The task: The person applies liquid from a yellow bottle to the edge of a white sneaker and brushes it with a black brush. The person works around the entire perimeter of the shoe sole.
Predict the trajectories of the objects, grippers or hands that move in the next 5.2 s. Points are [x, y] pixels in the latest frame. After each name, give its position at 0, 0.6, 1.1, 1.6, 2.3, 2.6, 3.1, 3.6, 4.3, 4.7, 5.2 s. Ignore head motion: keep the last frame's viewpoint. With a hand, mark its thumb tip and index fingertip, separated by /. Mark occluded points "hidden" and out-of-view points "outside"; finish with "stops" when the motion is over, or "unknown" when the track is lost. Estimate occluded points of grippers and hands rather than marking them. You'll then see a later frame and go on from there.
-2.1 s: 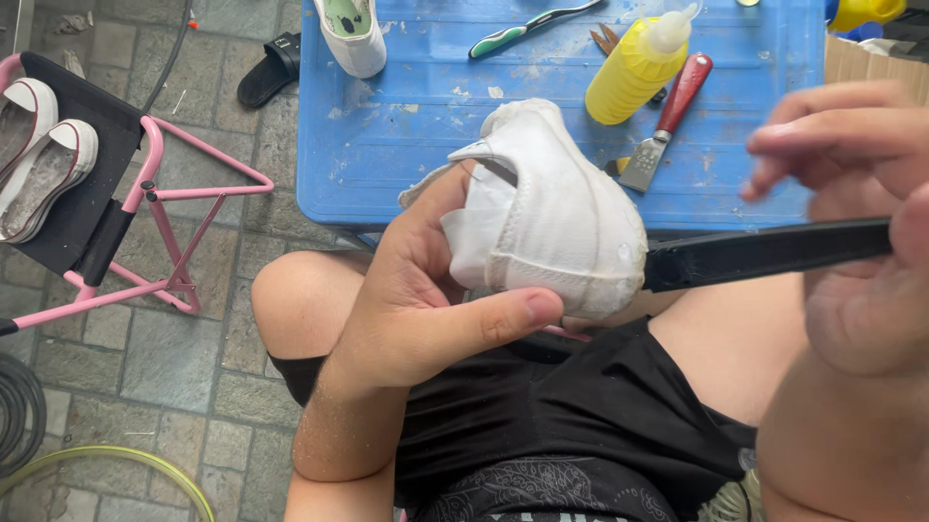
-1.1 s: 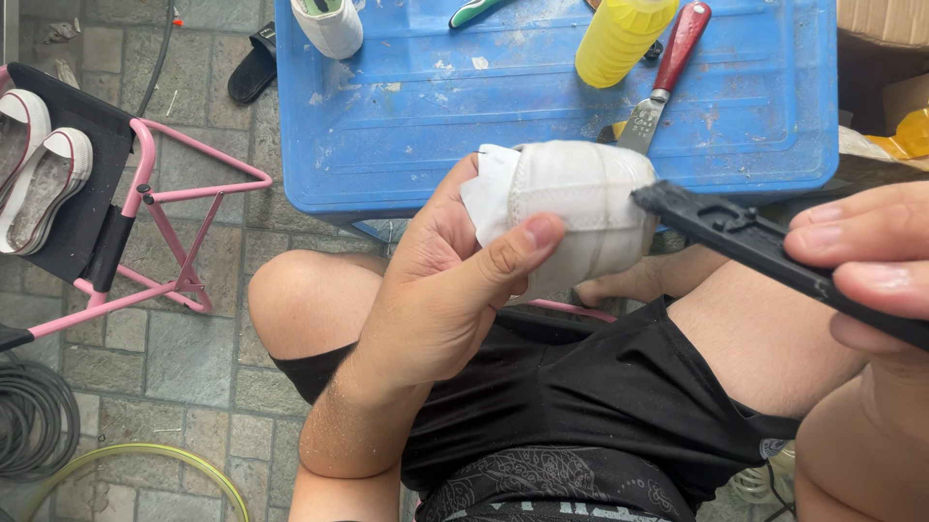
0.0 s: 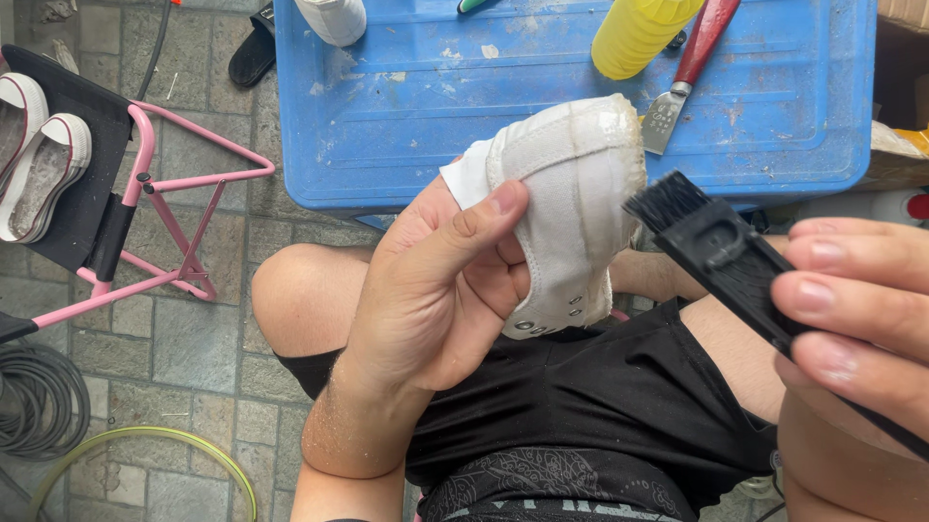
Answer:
white canvas sneaker: [569, 210] [566, 192] [565, 171] [565, 145] [544, 140] [538, 156] [538, 167] [538, 153] [540, 124] [544, 134] [529, 142]
black brush: [762, 290] [770, 318] [771, 294] [743, 266] [654, 236] [634, 247] [657, 248] [640, 256] [657, 242] [630, 240] [616, 244]
left hand: [494, 191]/[551, 160] [540, 256]/[539, 155] [543, 263]/[535, 181] [547, 209]/[542, 155] [526, 132]/[522, 132] [521, 120]/[525, 116] [533, 174]/[526, 114] [506, 119]/[516, 108] [526, 140]/[498, 91] [515, 131]/[501, 109] [495, 115]/[495, 100]
right hand: [774, 353]/[828, 347] [809, 391]/[837, 371] [807, 354]/[859, 341] [742, 328]/[792, 308] [657, 257]/[661, 253] [652, 268]/[654, 262] [658, 263]/[692, 246] [651, 270]/[659, 262] [660, 258]/[679, 246] [638, 265]/[633, 245] [626, 264]/[619, 247]

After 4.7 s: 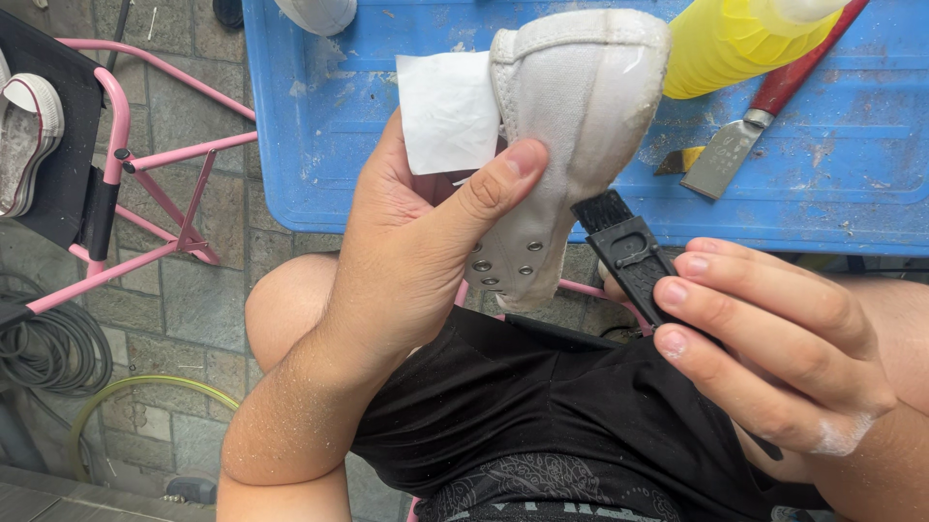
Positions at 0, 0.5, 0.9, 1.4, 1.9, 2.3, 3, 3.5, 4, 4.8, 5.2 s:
white canvas sneaker: [563, 160] [540, 171] [522, 164] [493, 125] [490, 173] [431, 154] [500, 212] [534, 227] [536, 228] [522, 214] [514, 210]
black brush: [668, 307] [648, 315] [732, 343] [818, 208] [826, 177] [723, 172] [722, 239] hidden hidden hidden [744, 256]
yellow squeeze bottle: [748, 41] [748, 41] [748, 41] [748, 41] [748, 41] [718, 54] [772, 176] [719, 160] [734, 180] [729, 297] [744, 352]
left hand: [518, 164]/[502, 109] [490, 138]/[493, 97] [473, 129]/[451, 29] [450, 169]/[465, 97] [445, 188]/[455, 137] [391, 145]/[391, 80] [477, 171]/[501, 134] [506, 191]/[530, 155] [513, 190]/[537, 153] [499, 174]/[517, 154] [495, 169]/[513, 144]
right hand: [674, 338]/[672, 322] [659, 343]/[652, 325] [714, 333]/[742, 307] [916, 208]/[860, 208] [902, 130]/[841, 163] [855, 55]/[655, 88] outside/[890, 71] outside/[868, 105] outside/[852, 135] [893, 408]/[872, 246] [884, 428]/[873, 272]

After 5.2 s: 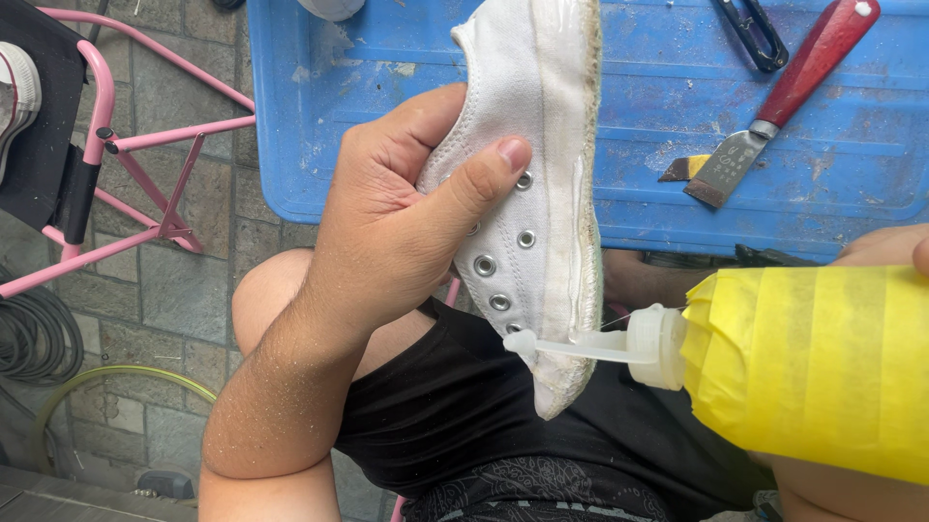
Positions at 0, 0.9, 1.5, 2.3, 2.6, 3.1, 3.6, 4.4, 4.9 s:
white canvas sneaker: [534, 203] [511, 175] [498, 179] [488, 188] [513, 192] [537, 205] [512, 188] [514, 173] [521, 166]
black brush: [762, 258] [704, 213] [679, 194] [704, 215] [751, 263] [746, 286] [692, 369] [625, 347] [618, 353]
yellow squeeze bottle: [806, 365] [825, 325] [754, 60] [753, 49] stops
left hand: [519, 160]/[535, 134] [472, 117]/[487, 75] [480, 132]/[489, 92] [473, 151]/[476, 120] [508, 162]/[509, 147] [537, 176]/[531, 177] [509, 139]/[511, 124] [502, 81]/[506, 62] [490, 52]/[495, 41]
right hand: [898, 434]/[895, 278] outside/[912, 199] [830, 46]/[673, 83] [811, 101]/[676, 140] [823, 217]/[743, 235] [739, 308]/[771, 268] [656, 385]/[650, 341] [732, 465]/[679, 397] [672, 439]/[631, 396]

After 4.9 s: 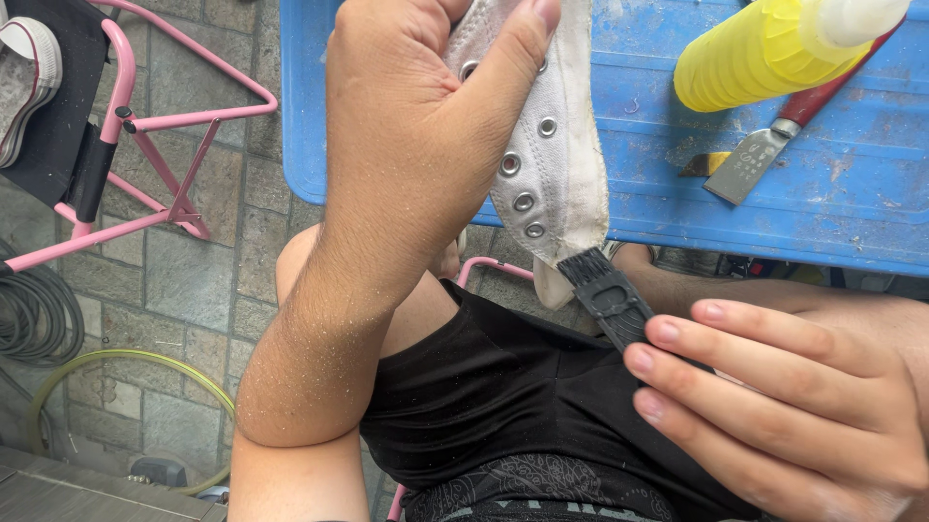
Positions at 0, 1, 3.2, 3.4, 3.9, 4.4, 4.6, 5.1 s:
white canvas sneaker: [552, 138] [539, 118] [638, 261] [604, 318] [642, 447] [624, 514] [639, 517] outside
black brush: [636, 331] [612, 311] hidden hidden outside [914, 454] outside outside
left hand: [532, 20]/[534, 14] outside/[506, 7] [596, 240]/[616, 221] [644, 265]/[650, 262] [706, 343]/[713, 356] [728, 470]/[705, 472] [731, 500]/[696, 492] outside
right hand: [688, 416]/[649, 371] [659, 389]/[639, 374] [870, 273]/[861, 257] [658, 288]/[657, 275] outside outside/[764, 367] outside/[808, 418] outside/[828, 410]

